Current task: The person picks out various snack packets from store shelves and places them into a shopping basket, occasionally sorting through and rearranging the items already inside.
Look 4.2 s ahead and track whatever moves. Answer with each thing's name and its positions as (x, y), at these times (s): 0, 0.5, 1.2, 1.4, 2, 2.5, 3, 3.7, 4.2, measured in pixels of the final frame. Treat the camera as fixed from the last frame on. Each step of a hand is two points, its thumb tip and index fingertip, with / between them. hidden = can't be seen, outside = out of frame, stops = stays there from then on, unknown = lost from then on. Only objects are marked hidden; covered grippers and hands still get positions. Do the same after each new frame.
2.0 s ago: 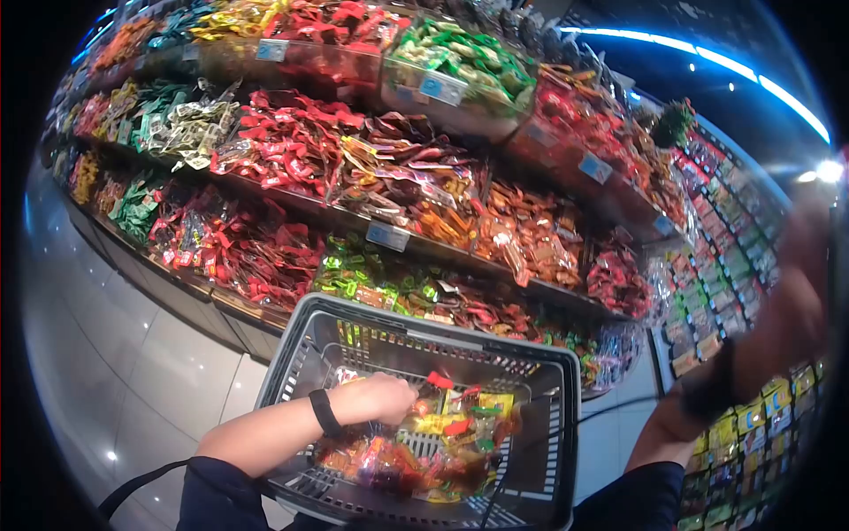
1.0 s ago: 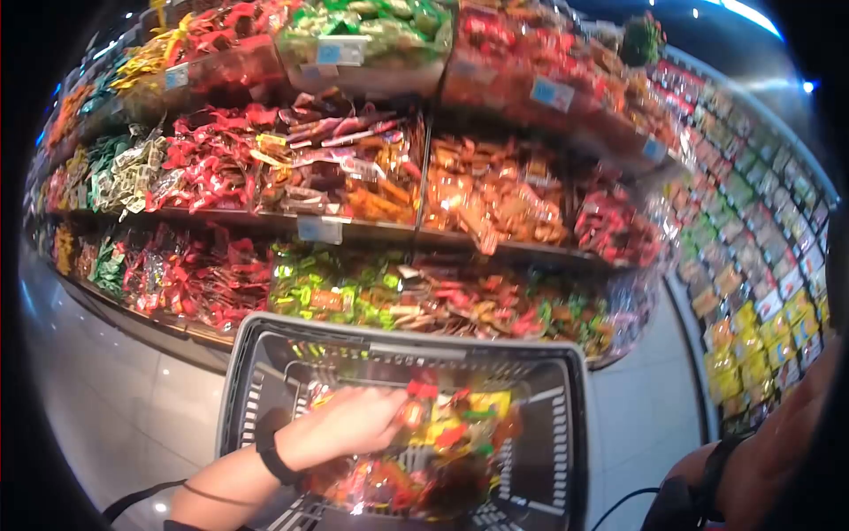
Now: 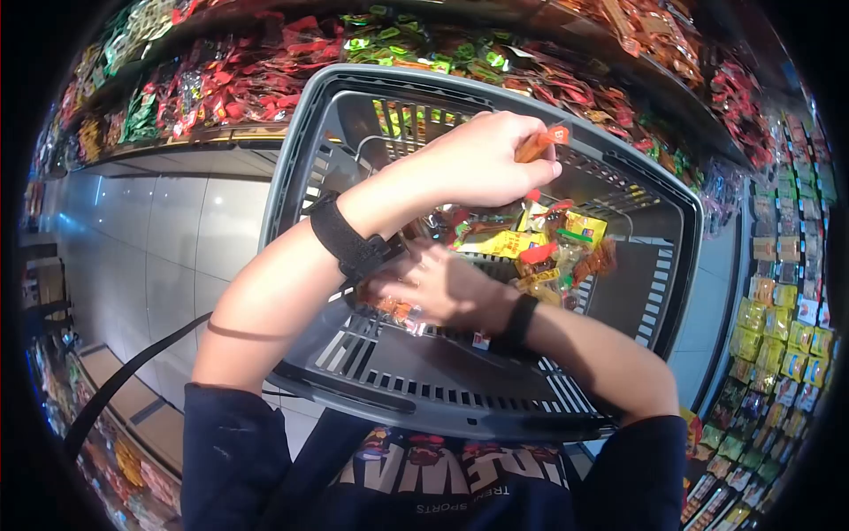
orange snack packet in clear wrap: (535, 145) (518, 133) (483, 136) (491, 139) (505, 142) (478, 134) (467, 102) (489, 93) (476, 74)
long brown snack stick packet with red and yellow labels: hidden hidden hidden hidden hidden hidden (500, 187) (554, 100) (592, 82)
long brown snack stick packet with red and yellow labels: hidden hidden hidden hidden hidden hidden hidden (549, 148) (537, 91)
left hand: (558, 171)/(542, 167) (526, 155)/(511, 139) (526, 65)/(527, 150) (530, 62)/(535, 152) (535, 146)/(515, 175) (513, 150)/(492, 171) (489, 37)/(509, 90) (535, 110)/(508, 87) (517, 74)/(490, 58)
right hand: (414, 309)/(382, 280) (451, 245)/(428, 219) (518, 288)/(504, 263) (552, 234)/(551, 216) (488, 245)/(458, 220) (474, 211)/(474, 207) (535, 236)/(545, 199) (562, 150)/(549, 108) (606, 90)/(577, 91)

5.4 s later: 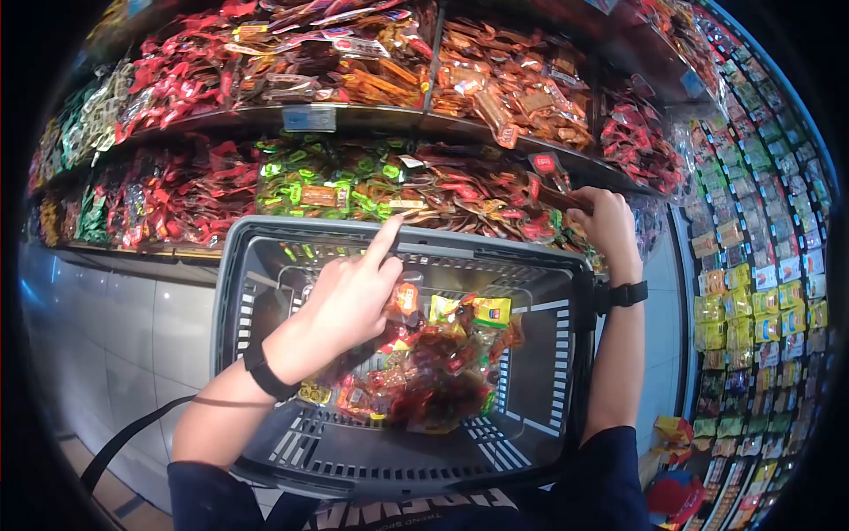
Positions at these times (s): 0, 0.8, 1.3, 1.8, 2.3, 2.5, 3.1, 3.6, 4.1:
orange snack packet in clear wrap: (402, 301) (420, 292) (417, 294) (410, 301) (407, 298) (403, 294) stops
long brown snack stick packet with red and yellow labels: (560, 194) (547, 202) (530, 192) (522, 174) hidden hidden hidden hidden hidden
left hand: (376, 301)/(382, 280) (391, 293)/(400, 275) (387, 291)/(394, 277) (380, 293)/(383, 280) (379, 299)/(387, 276) (376, 294)/(378, 269) (377, 300)/(377, 276) (380, 304)/(407, 265) (386, 300)/(406, 261)
right hand: (573, 211)/(576, 195) (547, 178)/(551, 184) (536, 187)/(544, 193) (535, 165)/(537, 176) (495, 172)/(506, 170) (510, 152)/(522, 152) (424, 402)/(424, 394) (418, 384)/(397, 373) (402, 413)/(384, 398)

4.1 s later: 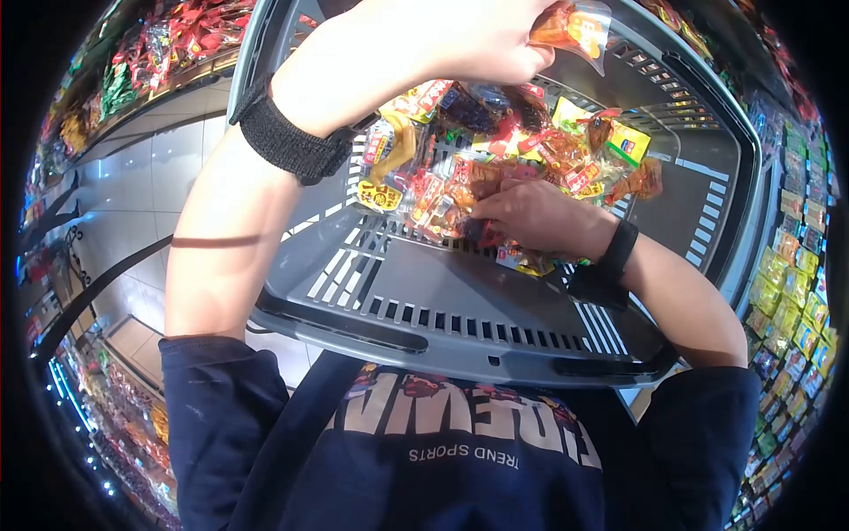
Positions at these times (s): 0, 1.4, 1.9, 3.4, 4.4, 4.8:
orange snack packet in clear wrap: (568, 29) (523, 10) (521, 3) outside hidden hidden
left hand: (539, 34)/outside (599, 45)/(589, 62) outside/(598, 39) outside/(581, 14) (452, 109)/(452, 95) (507, 169)/(532, 144)
right hand: (498, 235)/(477, 210) (515, 185)/(528, 182) (522, 197)/(531, 186) (675, 33)/(663, 23) unknown

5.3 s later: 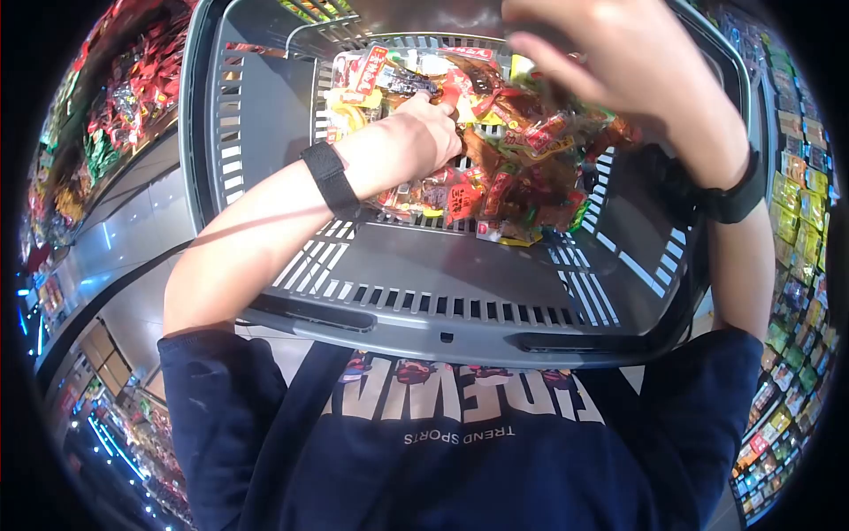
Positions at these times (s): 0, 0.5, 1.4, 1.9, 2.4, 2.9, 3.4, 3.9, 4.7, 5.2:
lime-green packet with orange snack: hidden hidden (513, 8) outside outside outside hidden hidden hidden hidden
long brown snack stick packet with red and yellow labels: hidden hidden hidden hidden hidden hidden (457, 90) (421, 104) (389, 91) (380, 105)
left hand: (421, 170)/(437, 150) (422, 207)/(424, 192) (449, 184)/(463, 165) (459, 186)/(474, 152) (463, 240)/(476, 217) (461, 192)/(484, 167) (417, 221)/(438, 193) (380, 126)/(387, 77) (387, 105)/(393, 53) (410, 106)/(399, 76)
right hand: (527, 35)/(533, 15) (499, 166)/(498, 141) (550, 23)/(554, 10) outside unknown

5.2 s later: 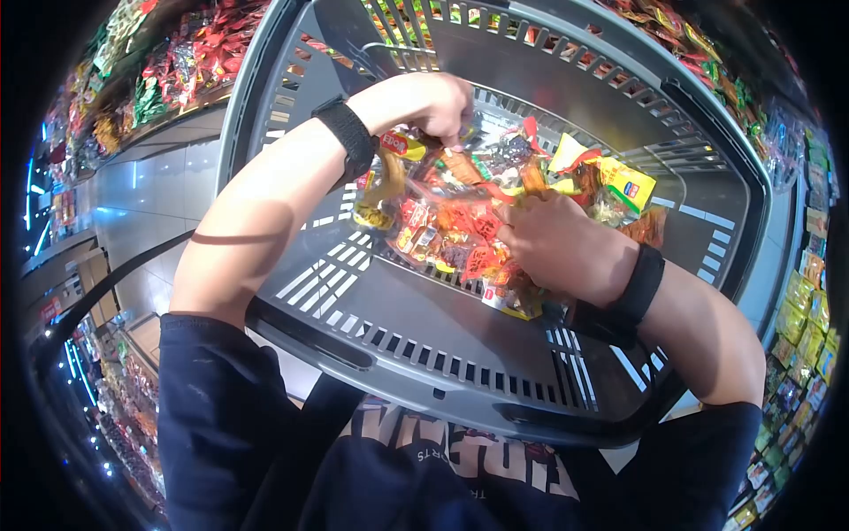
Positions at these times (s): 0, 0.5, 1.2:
long brown snack stick packet with red and yellow labels: (427, 143) (494, 119) (478, 123)
green-edged packet with orange-brown snack: (533, 178) (552, 85) (578, 49)
left hand: (456, 153)/(452, 119) (529, 43)/(491, 46) (525, 45)/(468, 1)
right hand: (531, 256)/(528, 241) (543, 131)/(590, 108) (449, 242)/(437, 182)

